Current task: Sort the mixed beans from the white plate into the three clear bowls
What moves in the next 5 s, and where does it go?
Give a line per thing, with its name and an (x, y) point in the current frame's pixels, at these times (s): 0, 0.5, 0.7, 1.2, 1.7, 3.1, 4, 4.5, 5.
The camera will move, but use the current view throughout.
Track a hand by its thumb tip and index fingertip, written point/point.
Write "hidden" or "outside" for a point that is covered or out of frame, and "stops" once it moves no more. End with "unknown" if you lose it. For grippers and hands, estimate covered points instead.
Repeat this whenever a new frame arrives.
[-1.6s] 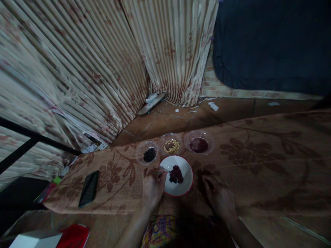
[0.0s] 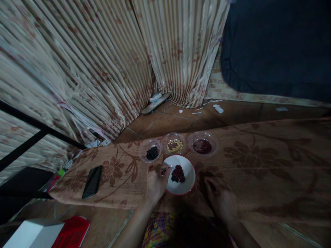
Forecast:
small metal tweezers: (167, 165) (167, 165) (168, 165) (170, 165) (171, 166) (172, 164) (171, 148) (172, 152) (167, 164)
left hand: (170, 169)/(171, 169) (171, 169)/(173, 172) (172, 169)/(174, 171) (173, 170)/(175, 172) (175, 168)/(175, 171) (176, 166)/(176, 168) (176, 148)/(176, 152) (177, 154)/(178, 156) (170, 166)/(171, 166)

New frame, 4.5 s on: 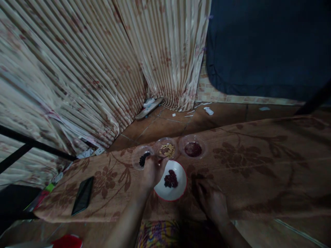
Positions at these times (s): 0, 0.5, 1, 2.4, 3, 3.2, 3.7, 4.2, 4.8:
small metal tweezers: (164, 158) (160, 170) (162, 170) (163, 170) (167, 158) (178, 144) (161, 165) (162, 169) (162, 169)
left hand: (169, 159)/(169, 162) (162, 172)/(164, 172) (165, 174)/(167, 176) (165, 174)/(167, 176) (170, 159)/(171, 159) (180, 146)/(182, 147) (163, 167)/(163, 167) (163, 171)/(165, 171) (163, 172)/(165, 172)

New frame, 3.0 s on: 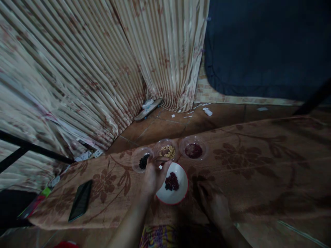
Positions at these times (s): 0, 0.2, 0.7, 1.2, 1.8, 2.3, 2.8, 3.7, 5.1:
small metal tweezers: (167, 160) (179, 145) (161, 168) (162, 172) (162, 171) (162, 173) (162, 173) (161, 173) (164, 175)
left hand: (170, 161)/(171, 161) (180, 147)/(183, 148) (163, 170)/(163, 169) (164, 174)/(165, 174) (163, 174)/(165, 175) (163, 176)/(164, 177) (165, 177)/(166, 178) (163, 175)/(164, 177) (166, 178)/(168, 179)

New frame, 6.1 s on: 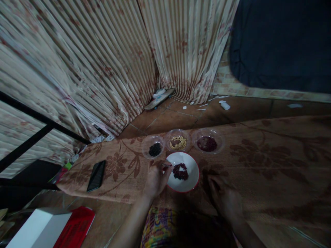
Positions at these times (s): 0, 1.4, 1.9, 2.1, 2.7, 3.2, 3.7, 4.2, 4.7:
small metal tweezers: (170, 164) (170, 162) (171, 162) (170, 161) (171, 161) (172, 162) (173, 161) (172, 160) (174, 154)
left hand: (172, 167)/(173, 167) (172, 164)/(173, 167) (172, 164)/(173, 167) (172, 164)/(173, 167) (174, 166)/(175, 167) (175, 166)/(176, 167) (176, 165)/(177, 166) (176, 164)/(176, 165) (173, 153)/(173, 156)

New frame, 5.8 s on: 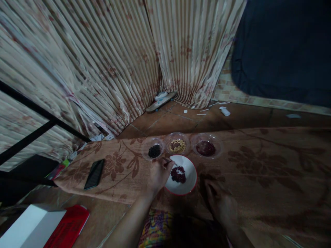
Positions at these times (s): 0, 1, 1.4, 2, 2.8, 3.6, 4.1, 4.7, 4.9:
small metal tweezers: (171, 161) (172, 163) (173, 163) (173, 163) (172, 163) (198, 139) (186, 150) (171, 163) (172, 163)
left hand: (173, 162)/(174, 165) (175, 165)/(177, 166) (175, 166)/(177, 167) (176, 168)/(178, 169) (176, 167)/(177, 168) (203, 138)/(202, 142) unknown

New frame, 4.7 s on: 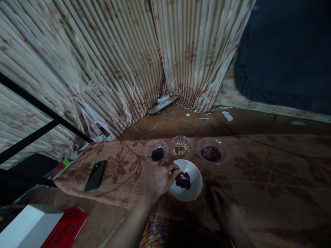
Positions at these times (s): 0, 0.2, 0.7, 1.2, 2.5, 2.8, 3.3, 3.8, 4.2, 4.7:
small metal tweezers: (176, 167) (176, 167) (177, 168) (178, 167) (179, 164) (197, 143) (182, 161) (180, 170) stops
left hand: (179, 170)/(182, 172) (179, 169)/(183, 172) (181, 170)/(183, 172) (181, 169)/(183, 171) (180, 164)/(180, 165) (199, 142)/(200, 144) (185, 161)/(183, 166) (182, 173)/(185, 173) stops

